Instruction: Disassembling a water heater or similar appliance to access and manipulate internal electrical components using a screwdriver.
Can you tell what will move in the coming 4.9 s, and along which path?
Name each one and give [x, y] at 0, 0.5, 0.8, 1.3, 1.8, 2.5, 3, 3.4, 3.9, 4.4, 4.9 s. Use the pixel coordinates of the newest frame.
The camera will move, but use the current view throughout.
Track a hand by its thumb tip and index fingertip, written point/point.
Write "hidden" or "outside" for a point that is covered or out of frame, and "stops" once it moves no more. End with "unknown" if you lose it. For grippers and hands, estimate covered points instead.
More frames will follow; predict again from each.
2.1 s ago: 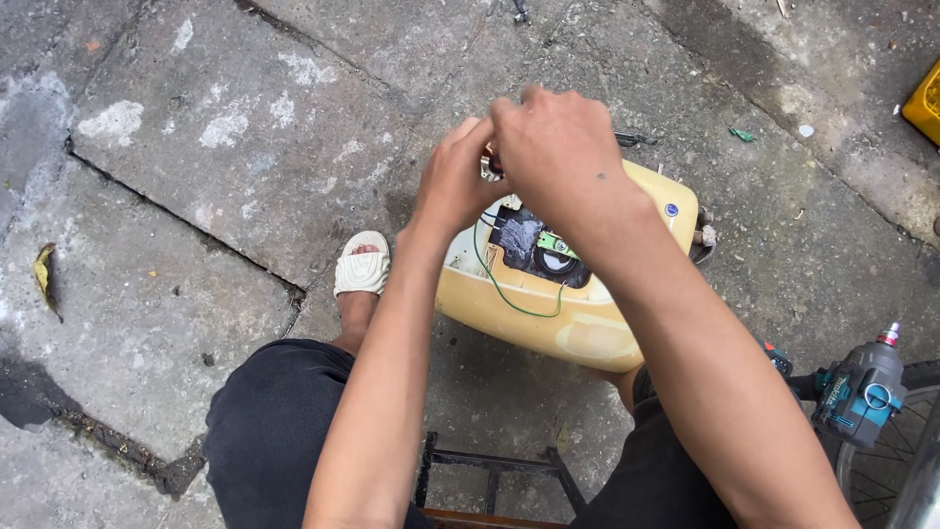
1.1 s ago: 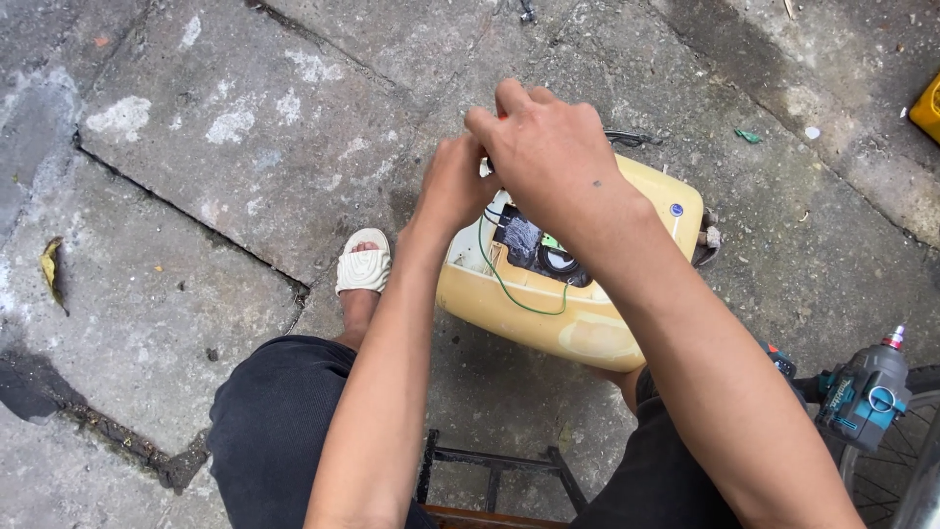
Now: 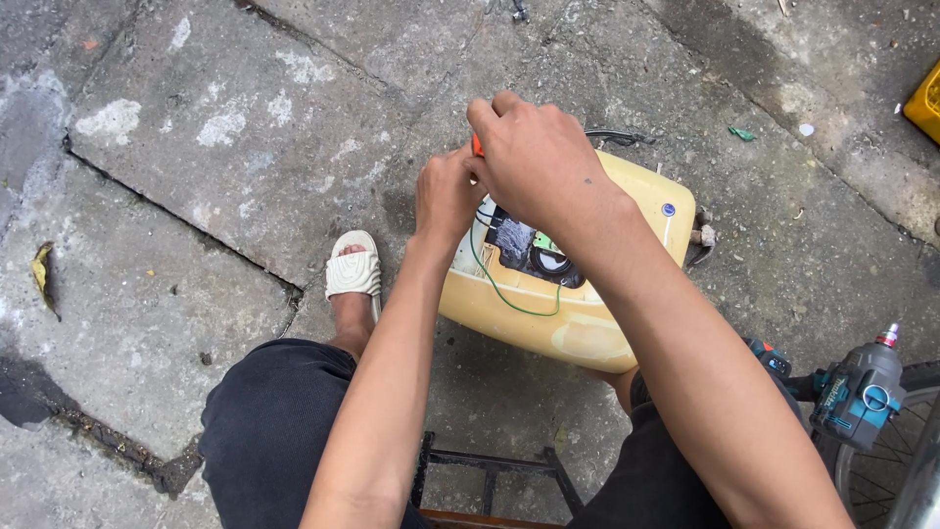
orange and blue screwdriver: [476, 145] [478, 149] [479, 150] [421, 78] [380, 130] [390, 130] [382, 137] [383, 146] [385, 160] [378, 153] [389, 154]
small metal screw: hidden hidden hidden hidden [564, 216] [583, 192] [580, 192] stops
left hand: [474, 177]/[477, 170] [476, 183]/[482, 188] [494, 173]/[471, 173] [499, 135]/[486, 130] [494, 169]/[490, 161] [526, 169]/[526, 155] [524, 175]/[521, 157] [532, 180]/[530, 163] [535, 186]/[539, 167] [525, 175]/[528, 158] [537, 180]/[538, 161]
right hand: [479, 156]/[492, 134] [488, 161]/[488, 137] [496, 184]/[493, 96] [514, 194]/[512, 152] [562, 254]/[581, 192] [584, 208]/[591, 184] [582, 204]/[576, 187] stops

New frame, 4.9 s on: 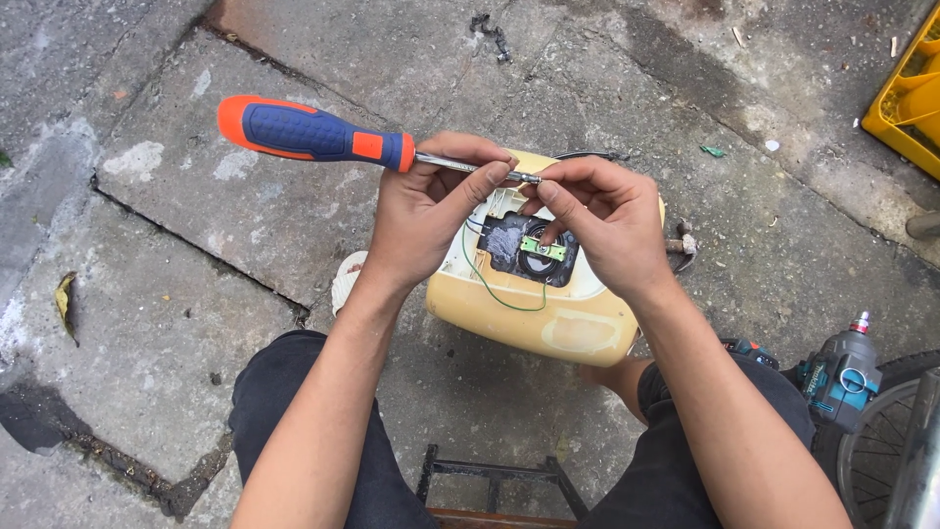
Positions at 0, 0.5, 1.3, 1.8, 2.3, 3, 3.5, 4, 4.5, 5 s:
orange and blue screwdriver: [386, 148] [366, 141] [483, 238] [413, 143] [399, 128] [380, 109] [388, 110] [408, 114] [431, 118] [454, 123]
small metal screw: [538, 179] [893, 318] hidden hidden hidden hidden hidden hidden hidden hidden
small black cable clamp: [479, 199] [479, 199] [479, 199] [479, 199] [479, 199] [475, 193] [862, 284] [725, 507] [742, 522] hidden
left hand: [504, 166]/[503, 150] [478, 161]/[476, 157] [523, 255]/[525, 244] [438, 185]/[453, 171] [401, 163]/[425, 170] [387, 144]/[412, 149] [414, 157]/[419, 156] [445, 290]/[446, 284] [456, 306]/[465, 295] [494, 159]/[492, 143]
right hand: [541, 187]/[536, 179] outside [713, 481]/[711, 475] [750, 226]/[756, 220] [473, 251]/[486, 225] [483, 205]/[488, 199] [783, 311]/[789, 279] [722, 512]/[721, 514] [754, 515]/[751, 511] outside

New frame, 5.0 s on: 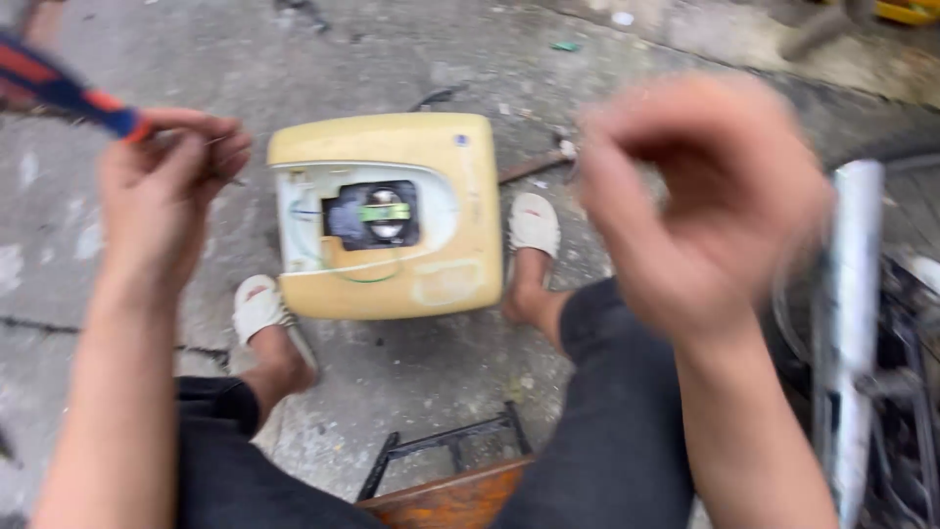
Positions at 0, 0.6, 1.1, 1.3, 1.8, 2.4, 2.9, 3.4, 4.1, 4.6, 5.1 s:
orange and blue screwdriver: [115, 115] [210, 193] [296, 189] [296, 198] [256, 299] outside outside [218, 311] [235, 273] [239, 261] [236, 264]
white power cable with green wire: [311, 253] [311, 253] [325, 250] [320, 265] [278, 291] [85, 396] [15, 418] [294, 215] [298, 203] [280, 204] [269, 200]
left hand: [202, 138]/[189, 121] [277, 196]/[272, 193] [308, 203]/[317, 215] [304, 218]/[314, 228] [276, 312]/[298, 333] outside outside [249, 339]/[248, 333] [246, 310]/[243, 301] [240, 299]/[241, 292] [237, 300]/[237, 293]
right hand: [646, 175]/[664, 163] [360, 162]/[361, 153] [382, 181]/[379, 170] [390, 194]/[376, 164] [358, 182]/[335, 145] [276, 195]/[281, 241] [192, 267]/[175, 300] [291, 47]/[268, 29] [232, 68]/[199, 71] [193, 67]/[153, 67] [178, 78]/[131, 84]

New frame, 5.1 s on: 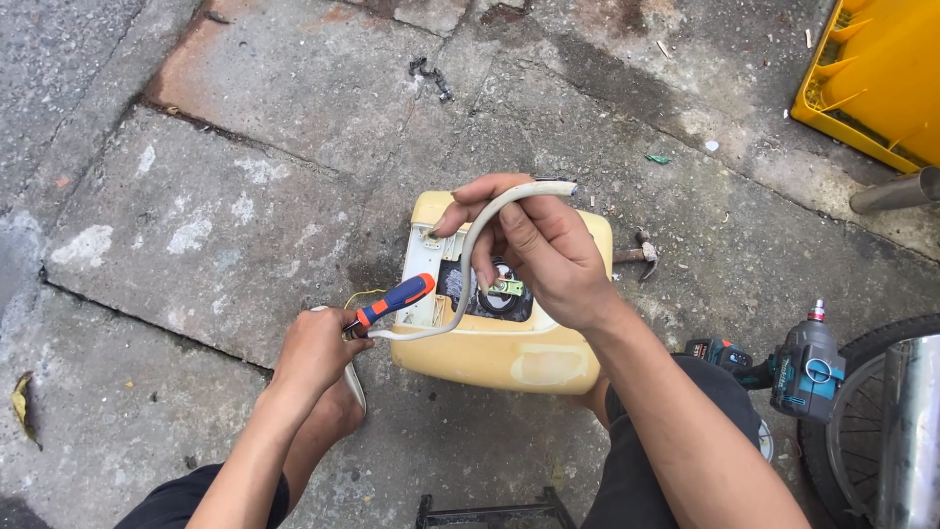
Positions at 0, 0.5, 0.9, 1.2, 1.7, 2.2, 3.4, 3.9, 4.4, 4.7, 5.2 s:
orange and blue screwdriver: [372, 313] [373, 318] [359, 306] [306, 259] [313, 234] [442, 208] [323, 179] [447, 260] [415, 289] [403, 302] [448, 243]
white power cable with green wire: [466, 282] [465, 284] [462, 258] [465, 191] [522, 265] [472, 231] hidden outside [763, 517] [745, 474] [818, 433]
left hand: [365, 347]/[365, 340] [365, 350]/[365, 343] [351, 334]/[353, 323] [333, 292]/[339, 283] [352, 257]/[357, 247] [477, 250]/[477, 223] [389, 171]/[395, 173] [461, 263]/[449, 276] [432, 288]/[420, 302] [419, 301]/[416, 304] [476, 256]/[462, 236]
right hand: [506, 205]/[461, 198] [495, 204]/[460, 200] [538, 154]/[523, 145] [668, 110]/[651, 123] [610, 146]/[596, 146] [493, 171]/[489, 168] unknown

